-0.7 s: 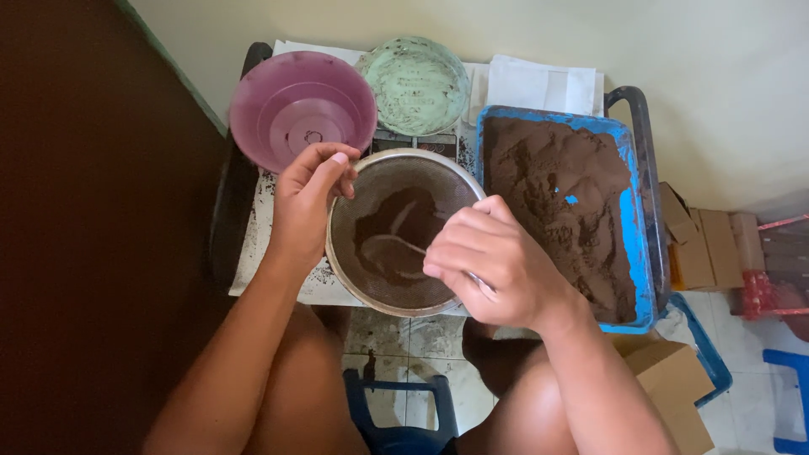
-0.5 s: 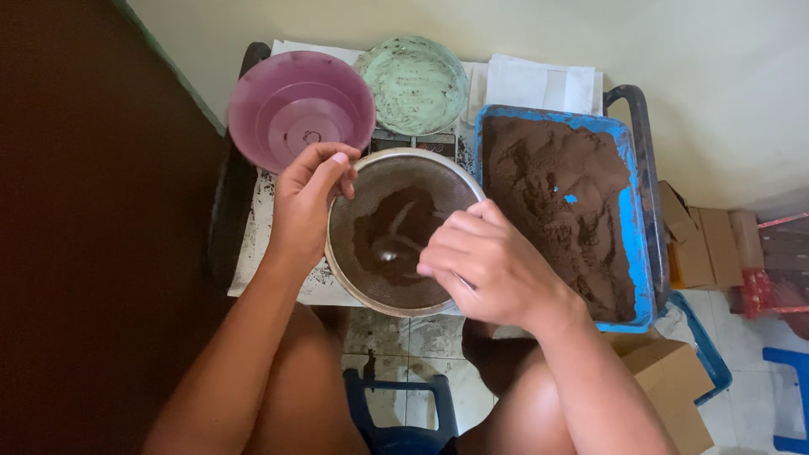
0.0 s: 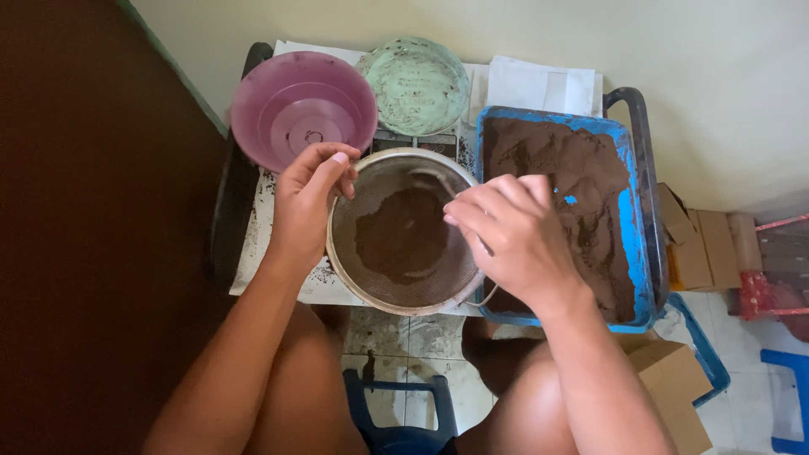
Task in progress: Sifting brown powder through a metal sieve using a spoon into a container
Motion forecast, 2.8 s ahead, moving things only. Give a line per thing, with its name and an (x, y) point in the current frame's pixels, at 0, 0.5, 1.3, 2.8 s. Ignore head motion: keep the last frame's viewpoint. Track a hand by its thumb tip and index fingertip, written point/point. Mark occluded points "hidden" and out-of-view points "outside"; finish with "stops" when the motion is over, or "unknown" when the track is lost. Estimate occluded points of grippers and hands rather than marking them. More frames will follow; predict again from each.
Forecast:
metal spoon: (454, 200) (434, 257) (447, 197) (457, 212)
right hand: (450, 215)/(450, 219) (432, 266)/(439, 283) (444, 214)/(442, 214) (472, 229)/(460, 229)

